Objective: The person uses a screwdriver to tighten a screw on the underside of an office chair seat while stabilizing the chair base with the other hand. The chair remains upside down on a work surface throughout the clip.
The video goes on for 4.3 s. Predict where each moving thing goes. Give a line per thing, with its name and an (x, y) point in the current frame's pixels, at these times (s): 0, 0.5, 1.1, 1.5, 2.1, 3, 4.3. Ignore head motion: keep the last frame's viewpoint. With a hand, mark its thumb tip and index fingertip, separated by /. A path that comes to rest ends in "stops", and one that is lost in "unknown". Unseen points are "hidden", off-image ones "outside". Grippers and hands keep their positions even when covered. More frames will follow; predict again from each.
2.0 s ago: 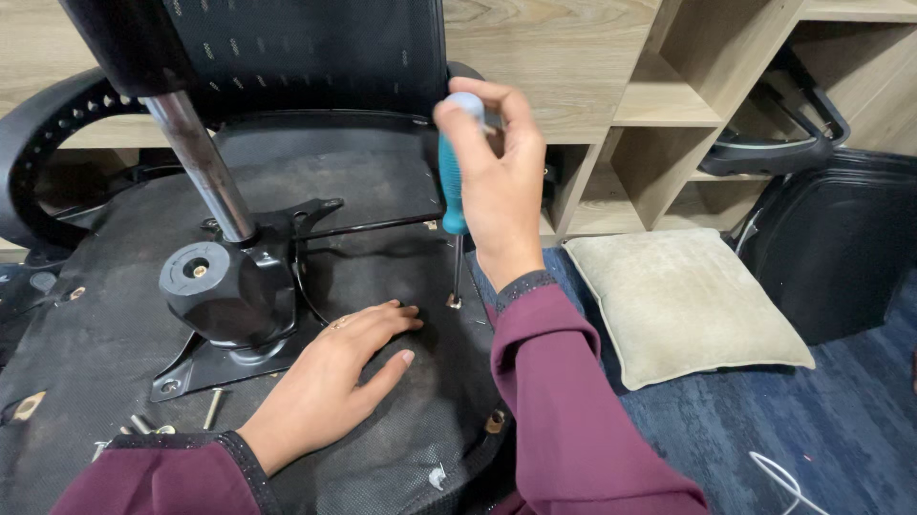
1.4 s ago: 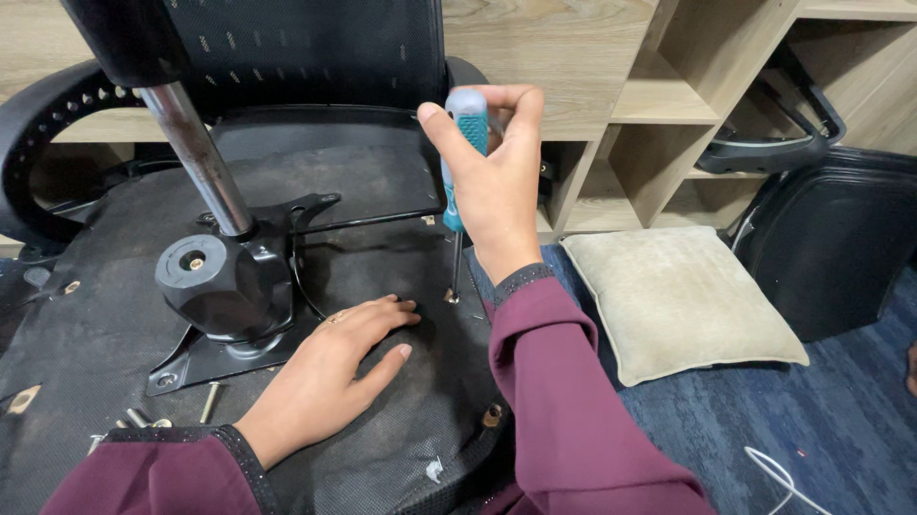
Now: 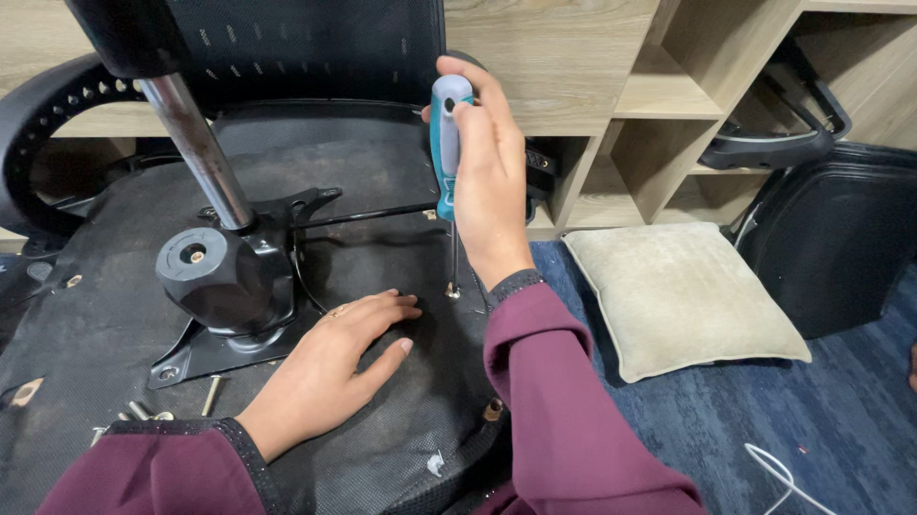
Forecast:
right hand: (460, 111)/(439, 70) (437, 105)/(443, 58) (456, 98)/(484, 58) (471, 98)/(464, 65) (459, 115)/(472, 66) (443, 125)/(472, 68) (447, 105)/(490, 80)

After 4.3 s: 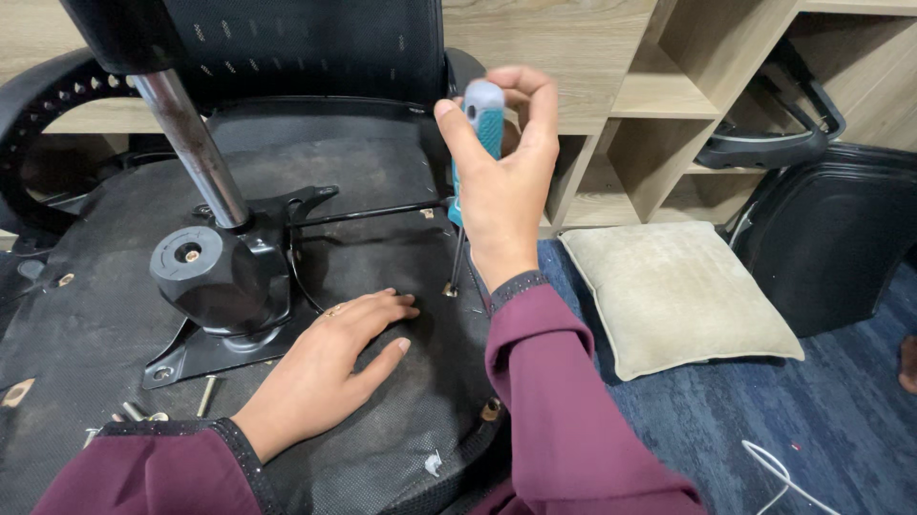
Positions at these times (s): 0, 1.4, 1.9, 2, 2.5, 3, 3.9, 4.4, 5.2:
teal and grey screwdriver: (461, 172) (458, 174) (453, 171) (453, 171) (456, 173) (483, 180) (480, 181) (472, 178) (464, 165)
right hand: (446, 101)/(489, 76) (462, 102)/(458, 57) (463, 113)/(457, 63) (453, 118)/(467, 64) (458, 112)/(456, 64) (445, 83)/(502, 50) (433, 96)/(485, 79) (470, 125)/(493, 73) (420, 126)/(459, 76)

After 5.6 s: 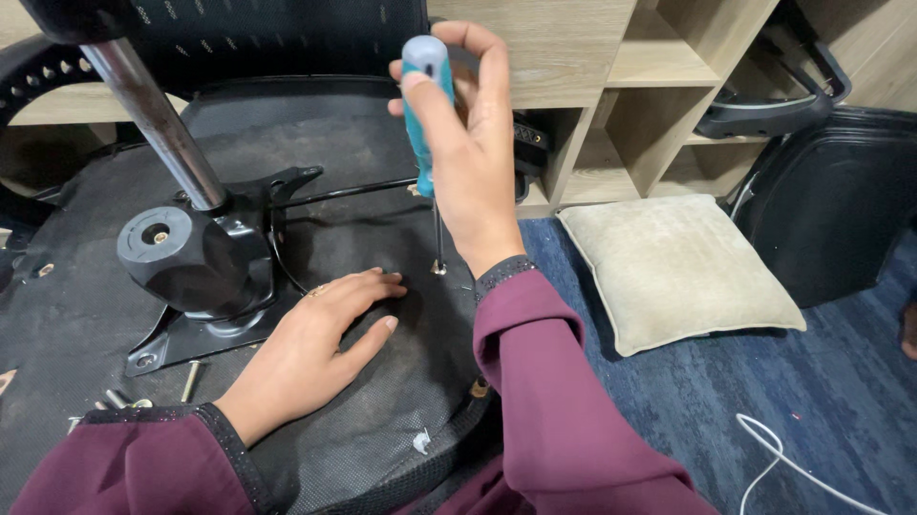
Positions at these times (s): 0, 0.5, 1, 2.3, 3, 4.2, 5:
teal and grey screwdriver: (423, 140) (447, 141) (447, 137) (440, 141) (421, 140) (432, 139) (448, 138)
left hand: (389, 326)/(393, 291) (390, 326)/(394, 292) (389, 326)/(393, 292) (391, 327)/(395, 292) (390, 326)/(393, 293) (425, 340)/(438, 274) (422, 341)/(428, 275)
right hand: (410, 84)/(438, 34) (379, 91)/(424, 42) (422, 88)/(453, 27) (438, 59)/(449, 20) (395, 93)/(416, 28) (411, 85)/(427, 34) (402, 87)/(444, 42)

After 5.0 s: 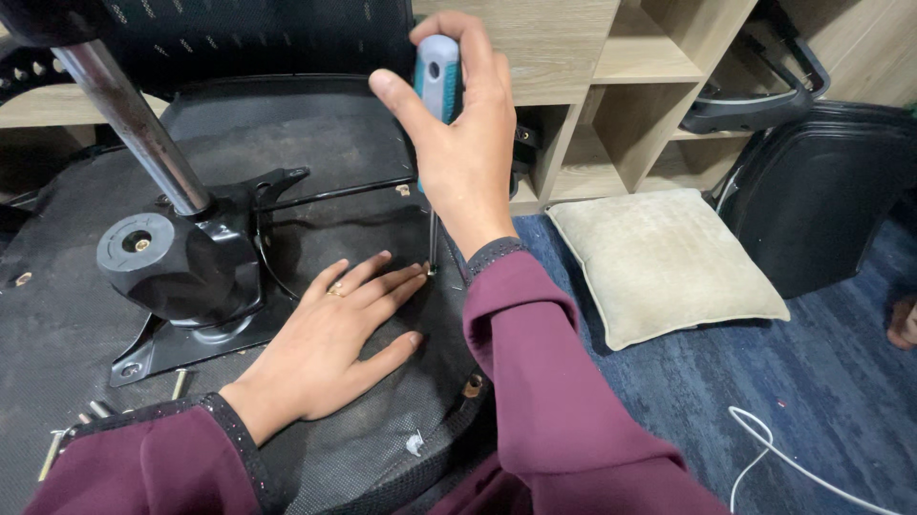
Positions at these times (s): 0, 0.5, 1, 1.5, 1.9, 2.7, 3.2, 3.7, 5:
left hand: (411, 342)/(416, 275) (396, 343)/(397, 288) (361, 339)/(375, 294) (352, 335)/(361, 297) stops
right hand: (385, 86)/(426, 40) (385, 76)/(414, 37) (388, 98)/(442, 27) (410, 70)/outside (447, 69)/(448, 14) (405, 81)/(440, 33) (413, 70)/(448, 26) (390, 86)/(432, 38) (425, 62)/(447, 28)

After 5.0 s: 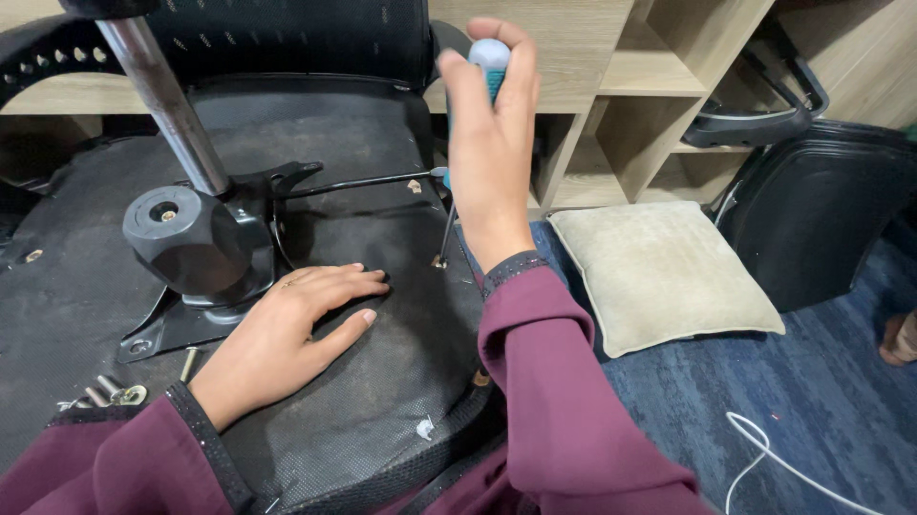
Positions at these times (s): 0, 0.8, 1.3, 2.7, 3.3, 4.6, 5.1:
left hand: (368, 321)/(377, 287) (368, 321)/(377, 285) (318, 304)/(341, 237) (370, 320)/(366, 257) (366, 312)/(366, 267) stops
right hand: (454, 58)/(477, 27) (457, 83)/outside (419, 58)/(444, 36) (432, 53)/(458, 37) (465, 58)/(483, 26) (432, 72)/(475, 40) (434, 82)/(478, 25)

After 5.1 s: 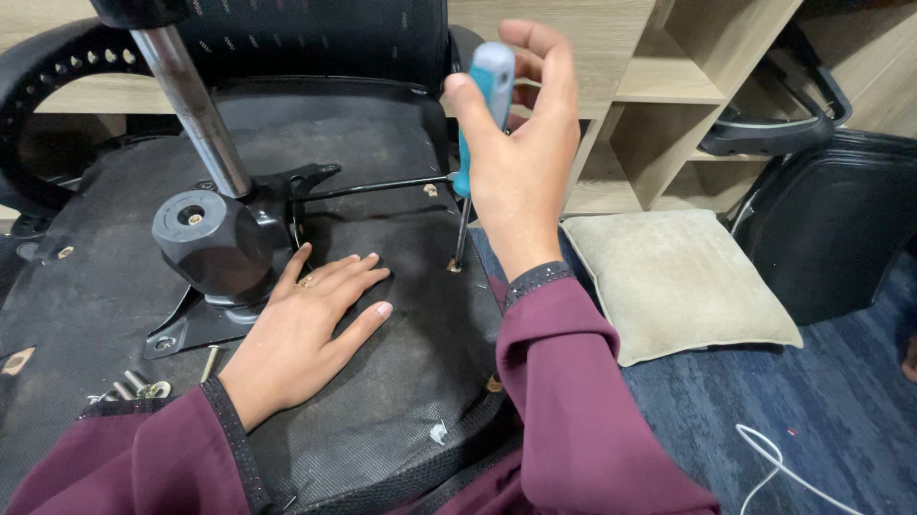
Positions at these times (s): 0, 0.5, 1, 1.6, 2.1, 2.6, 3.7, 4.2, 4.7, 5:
teal and grey screwdriver: (470, 146) (482, 148) (483, 146) (477, 143) (484, 149) (477, 144) (465, 156) (451, 149) (471, 156) (494, 148)
right hand: (458, 87)/(504, 31) (504, 88)/(523, 21) (503, 92)/(525, 28) (474, 77)/(508, 14) (489, 101)/(535, 24) (498, 91)/(526, 26) (460, 49)/(464, 61) (438, 108)/(469, 41) (477, 96)/(498, 34) (475, 70)/(503, 44)

